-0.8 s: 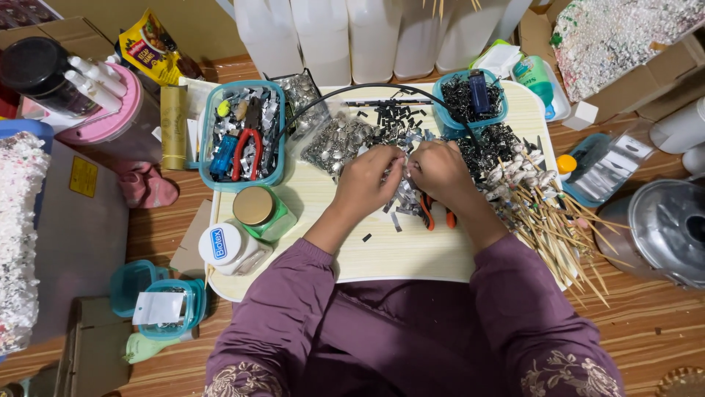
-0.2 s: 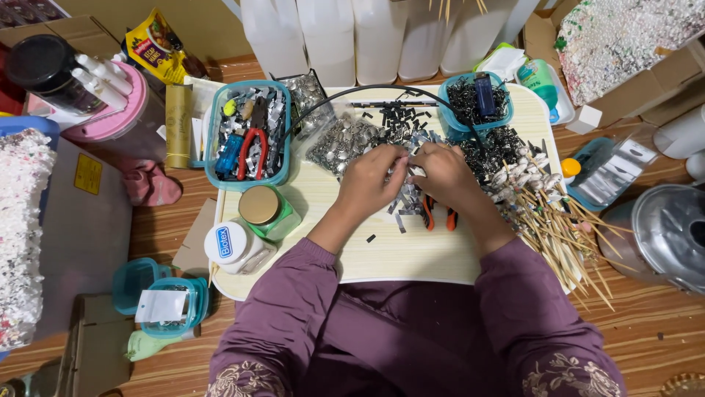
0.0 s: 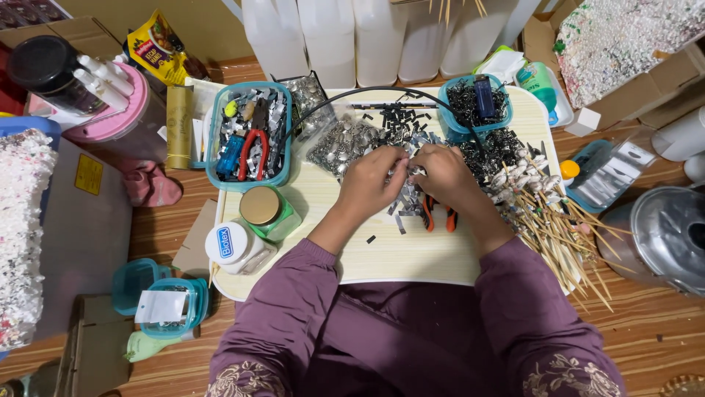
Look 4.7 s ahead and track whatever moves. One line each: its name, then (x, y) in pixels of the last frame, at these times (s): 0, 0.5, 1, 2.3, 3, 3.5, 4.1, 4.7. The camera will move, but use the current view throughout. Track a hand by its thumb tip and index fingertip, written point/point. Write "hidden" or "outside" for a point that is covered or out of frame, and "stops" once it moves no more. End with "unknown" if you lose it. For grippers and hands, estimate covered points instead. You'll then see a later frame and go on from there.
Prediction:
right hand: (412, 181)/(412, 169) (418, 171)/(416, 168) (419, 171)/(420, 164) (419, 163)/(418, 144) (428, 159)/(425, 148) (416, 158)/(419, 142) (424, 160)/(413, 148) (411, 161)/(404, 149)

